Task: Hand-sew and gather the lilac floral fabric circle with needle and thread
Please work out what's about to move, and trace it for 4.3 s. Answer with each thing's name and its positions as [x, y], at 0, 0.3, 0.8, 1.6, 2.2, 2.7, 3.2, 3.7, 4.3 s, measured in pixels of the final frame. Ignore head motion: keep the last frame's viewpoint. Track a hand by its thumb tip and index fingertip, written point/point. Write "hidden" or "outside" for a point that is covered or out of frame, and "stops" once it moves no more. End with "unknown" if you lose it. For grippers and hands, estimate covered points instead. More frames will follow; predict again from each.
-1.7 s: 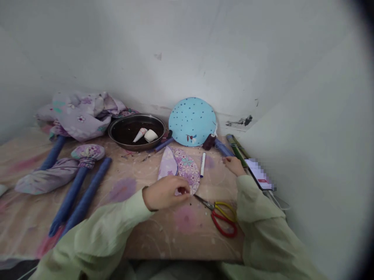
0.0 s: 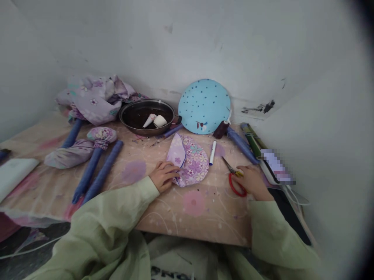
lilac floral fabric circle: [188, 161] [188, 159] [199, 170] [198, 187] [202, 172] [199, 158] [191, 166] [193, 172] [200, 157]
left hand: [171, 178]/[180, 176] [174, 174]/[176, 174] [174, 157]/[179, 151] [191, 147]/[198, 141] [186, 143]/[196, 137] [191, 136]/[196, 127] [191, 154]/[196, 147] [192, 140]/[193, 137] [196, 151]/[201, 145]
right hand: [233, 174]/[234, 169] [199, 182]/[192, 174] [222, 151]/[213, 151] [216, 162]/[205, 161] [225, 155]/[218, 155] [213, 153]/[211, 153] [190, 157]/[188, 157] [204, 164]/[195, 140] [219, 156]/[220, 146]

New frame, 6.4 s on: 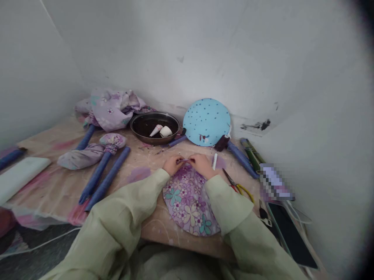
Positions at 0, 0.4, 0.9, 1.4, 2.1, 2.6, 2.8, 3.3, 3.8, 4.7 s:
lilac floral fabric circle: [189, 199] [188, 201] [187, 201] [186, 201] [188, 201] [198, 190] [212, 182] [200, 174] [199, 162] [202, 167]
right hand: [187, 163]/[187, 159] [189, 163]/[188, 160] [186, 163]/[184, 163] [187, 164]/[185, 164] [190, 164]/[189, 160] [208, 154]/[198, 159] [215, 145]/[210, 154] [221, 148]/[211, 138] [201, 175]/[200, 177] [274, 218]/[272, 209]

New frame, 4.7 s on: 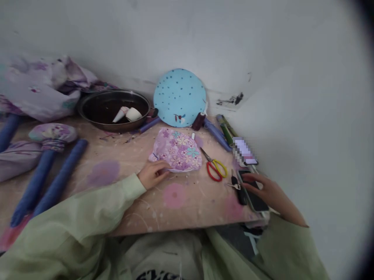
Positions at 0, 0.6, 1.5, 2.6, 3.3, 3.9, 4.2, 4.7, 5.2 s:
right hand: [243, 184]/[242, 176] [249, 208]/[255, 200] unknown

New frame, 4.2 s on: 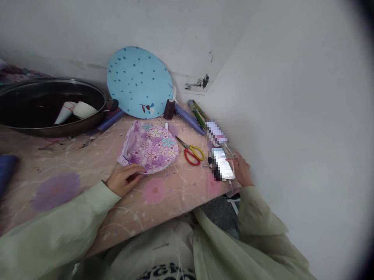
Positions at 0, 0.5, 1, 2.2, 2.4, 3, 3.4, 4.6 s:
lilac floral fabric circle: [150, 147] [149, 148] [148, 146] [140, 138] [140, 137] [137, 137] stops
left hand: [140, 175]/[145, 173] [140, 175]/[145, 173] [138, 171]/[142, 168] [136, 137]/[136, 138] [135, 137]/[136, 139] [134, 138]/[133, 140] [133, 139]/[135, 138] [129, 140]/[132, 140]
right hand: [234, 160]/[233, 152] [216, 162]/[229, 152] [216, 161]/[230, 151] [141, 137]/[144, 141] [142, 136]/[144, 141] [144, 138]/[142, 140] [141, 142]/[136, 142] [142, 140]/[139, 140]

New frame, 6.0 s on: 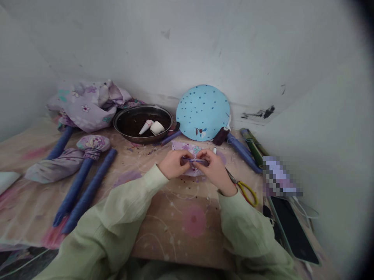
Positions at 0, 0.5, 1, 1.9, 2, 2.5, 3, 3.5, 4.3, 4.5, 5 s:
left hand: [187, 163]/[192, 162] [189, 163]/[191, 162] [190, 161]/[189, 161] [189, 158]/[189, 158] [189, 158]/[189, 158] [189, 157]/[191, 157] [189, 160]/[193, 158] [194, 164]/[194, 159] [193, 160]/[194, 160] [194, 159]/[195, 159] [195, 164]/[197, 159]

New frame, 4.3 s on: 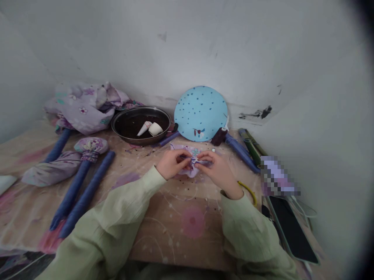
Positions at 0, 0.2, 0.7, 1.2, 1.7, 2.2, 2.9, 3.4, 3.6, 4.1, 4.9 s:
lilac floral fabric circle: [192, 161] [192, 161] [192, 161] [194, 164] [195, 170] [193, 172] [178, 160] [179, 171] [178, 171] [178, 172] [186, 163]
sewing needle with thread: hidden hidden hidden hidden hidden hidden hidden hidden hidden [231, 122] [201, 162]
left hand: [191, 161]/[192, 160] [192, 160]/[192, 159] [193, 165]/[194, 160] [193, 164]/[195, 162] [197, 171]/[195, 164] [196, 170]/[190, 164] [169, 147]/[166, 144] [190, 169]/[192, 168] [190, 170]/[192, 169] [189, 168]/[190, 166] [184, 159]/[182, 155]
right hand: [195, 164]/[198, 160] [195, 163]/[196, 159] [196, 162]/[196, 162] [198, 164]/[196, 159] [198, 165]/[196, 166] [197, 165]/[195, 166] [230, 145]/[226, 139] [229, 128]/[232, 124] [225, 129]/[228, 124] [227, 122]/[230, 119] [200, 164]/[197, 169]

